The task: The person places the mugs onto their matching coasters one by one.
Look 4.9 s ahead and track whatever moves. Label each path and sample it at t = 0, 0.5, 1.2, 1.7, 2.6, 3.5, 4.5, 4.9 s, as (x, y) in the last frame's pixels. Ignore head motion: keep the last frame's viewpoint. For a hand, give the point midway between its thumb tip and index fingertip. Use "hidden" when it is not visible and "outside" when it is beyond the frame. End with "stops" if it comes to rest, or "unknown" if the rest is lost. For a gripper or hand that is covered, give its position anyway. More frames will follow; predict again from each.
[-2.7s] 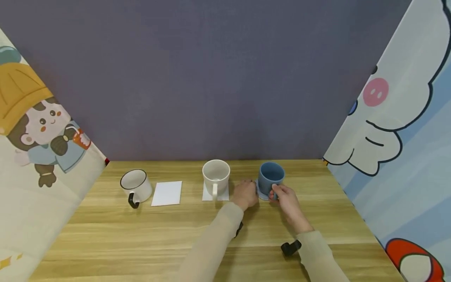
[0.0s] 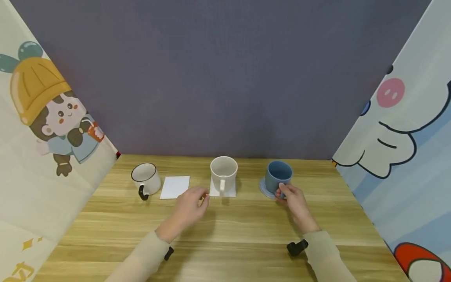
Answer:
left hand: (210, 198) (181, 189) (141, 184) (141, 187) stops
right hand: (282, 189) (282, 189) (282, 189) (282, 189) (282, 188) (268, 184) (213, 173) (196, 173)

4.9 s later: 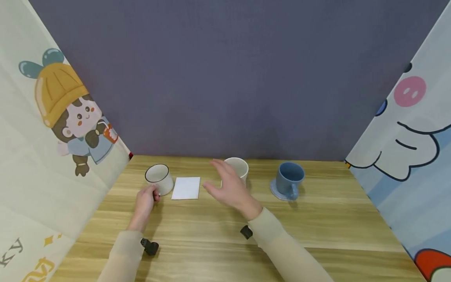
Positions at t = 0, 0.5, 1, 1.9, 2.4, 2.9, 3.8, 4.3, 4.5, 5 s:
right hand: (208, 173) (198, 177) (194, 180) (195, 184) stops

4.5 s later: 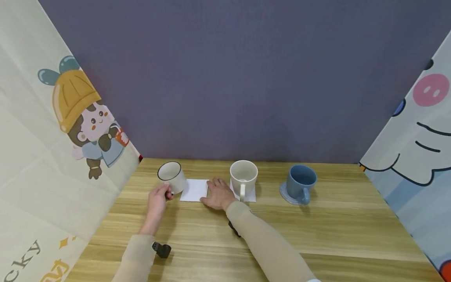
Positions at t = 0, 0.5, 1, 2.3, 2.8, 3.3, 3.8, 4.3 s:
white mug with black rim and handle: (172, 178) (174, 178) (176, 178) (189, 181) (192, 180) (193, 180) (190, 182) (190, 181)
left hand: (170, 188) (172, 189) (174, 188) (188, 192) stops

